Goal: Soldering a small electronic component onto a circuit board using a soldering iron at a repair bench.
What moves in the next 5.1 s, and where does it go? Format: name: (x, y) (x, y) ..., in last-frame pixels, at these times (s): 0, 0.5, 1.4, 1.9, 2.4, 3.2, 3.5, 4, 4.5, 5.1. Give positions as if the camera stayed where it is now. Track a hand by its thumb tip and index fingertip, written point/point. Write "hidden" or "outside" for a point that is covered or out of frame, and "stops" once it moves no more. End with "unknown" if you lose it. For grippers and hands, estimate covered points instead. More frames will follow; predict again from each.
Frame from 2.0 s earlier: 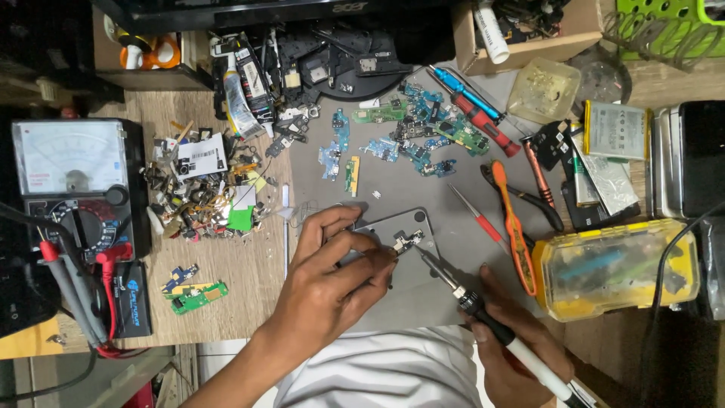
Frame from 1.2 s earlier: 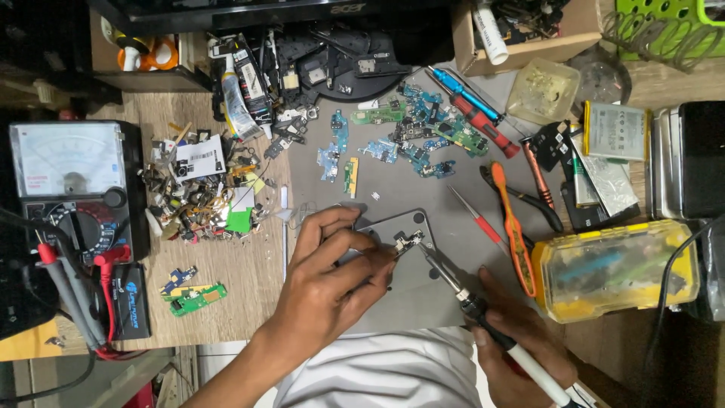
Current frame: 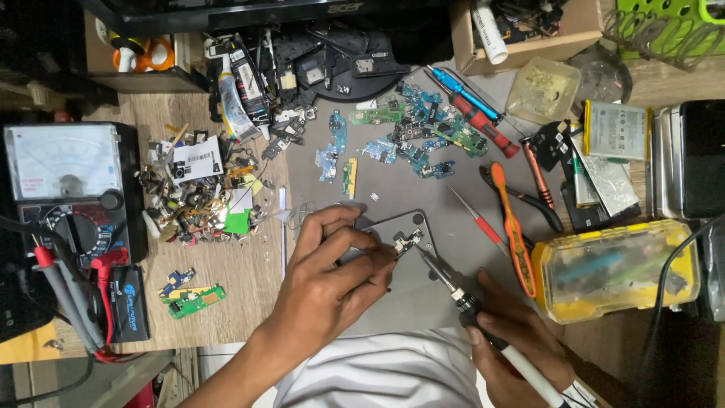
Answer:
soldering iron with white and black handle: (469, 307) (469, 307) (467, 308) (472, 311) (476, 309) (477, 313) (477, 313) (477, 311) (468, 323) (472, 316)
right hand: (472, 335)/(479, 314) (471, 334)/(478, 316) (472, 330)/(479, 315) (474, 334)/(484, 320) (479, 340)/(487, 315) (479, 343)/(485, 319) (478, 342)/(485, 319) (477, 333)/(485, 323) (469, 354)/(470, 328) (472, 348)/(468, 324)

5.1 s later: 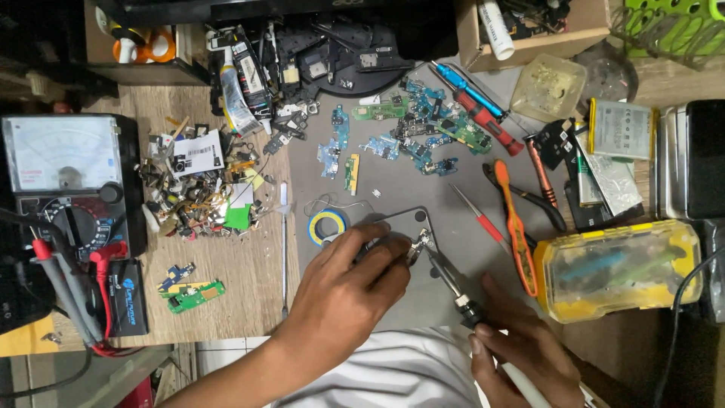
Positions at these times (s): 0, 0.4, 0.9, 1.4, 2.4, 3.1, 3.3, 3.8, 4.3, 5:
soldering iron with white and black handle: (472, 314) (471, 311) (469, 311) (471, 311) (471, 312) (471, 312) (470, 311) (487, 317) (503, 316) (503, 319)
left hand: (399, 261)/(393, 268) (399, 260)/(394, 267) (404, 260)/(393, 268) (408, 259)/(393, 265) (403, 259)/(398, 259) (410, 263)/(397, 265) (403, 257)/(396, 264) (384, 251)/(379, 245) (416, 278)/(392, 252) (418, 259)/(420, 255)
right hand: (472, 346)/(469, 322) (471, 342)/(470, 319) (470, 343)/(468, 320) (468, 343)/(468, 318) (471, 340)/(470, 318) (470, 343)/(473, 315) (471, 339)/(475, 318) (492, 341)/(488, 326) (510, 343)/(516, 323) (507, 340)/(505, 329)

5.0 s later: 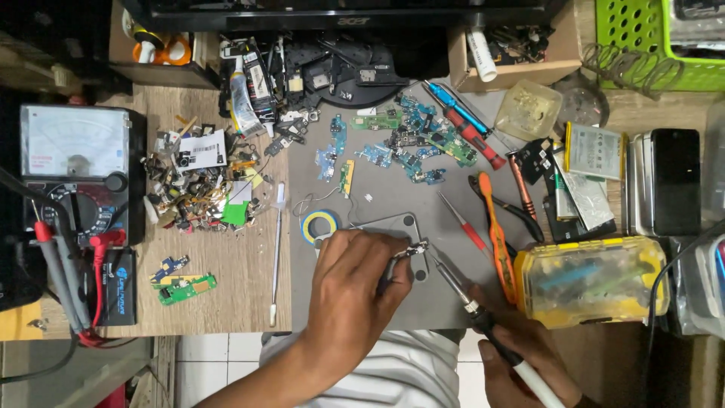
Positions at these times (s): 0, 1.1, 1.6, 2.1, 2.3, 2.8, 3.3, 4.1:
soldering iron with white and black handle: (481, 320) (458, 319) (457, 318) (456, 318) (455, 319) (453, 321) (452, 318) (454, 316)
right hand: (485, 340)/(483, 329) (460, 346)/(455, 323) (455, 346)/(455, 324) (454, 346)/(456, 327) (452, 344)/(455, 328) (449, 344)/(460, 330) (449, 338)/(459, 325) (450, 337)/(461, 324)

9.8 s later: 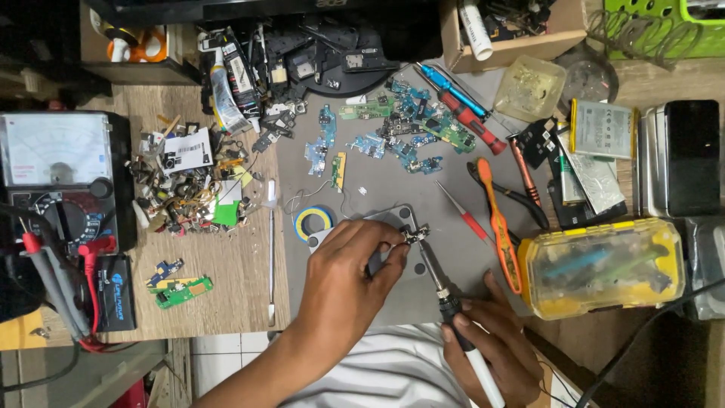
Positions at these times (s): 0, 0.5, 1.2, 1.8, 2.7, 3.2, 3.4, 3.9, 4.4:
soldering iron with white and black handle: (451, 307) (451, 307) (452, 308) (453, 312) (470, 313) (464, 313) (460, 313) (456, 309) (453, 307)
small black circuit board: (413, 235) (415, 233) (416, 235) (414, 237) (412, 242) (404, 247) stops
left hand: (400, 248)/(398, 244) (400, 247)/(398, 247) (398, 250)/(400, 250) (397, 255)/(400, 250) (398, 253)/(397, 252) (387, 259)/(387, 260) stops
right hand: (444, 329)/(456, 318) (445, 330)/(456, 320) (446, 329)/(457, 321) (449, 334)/(459, 326) (467, 338)/(485, 324) (461, 336)/(479, 323) (459, 337)/(474, 323) (453, 333)/(473, 319) (452, 335)/(470, 315)

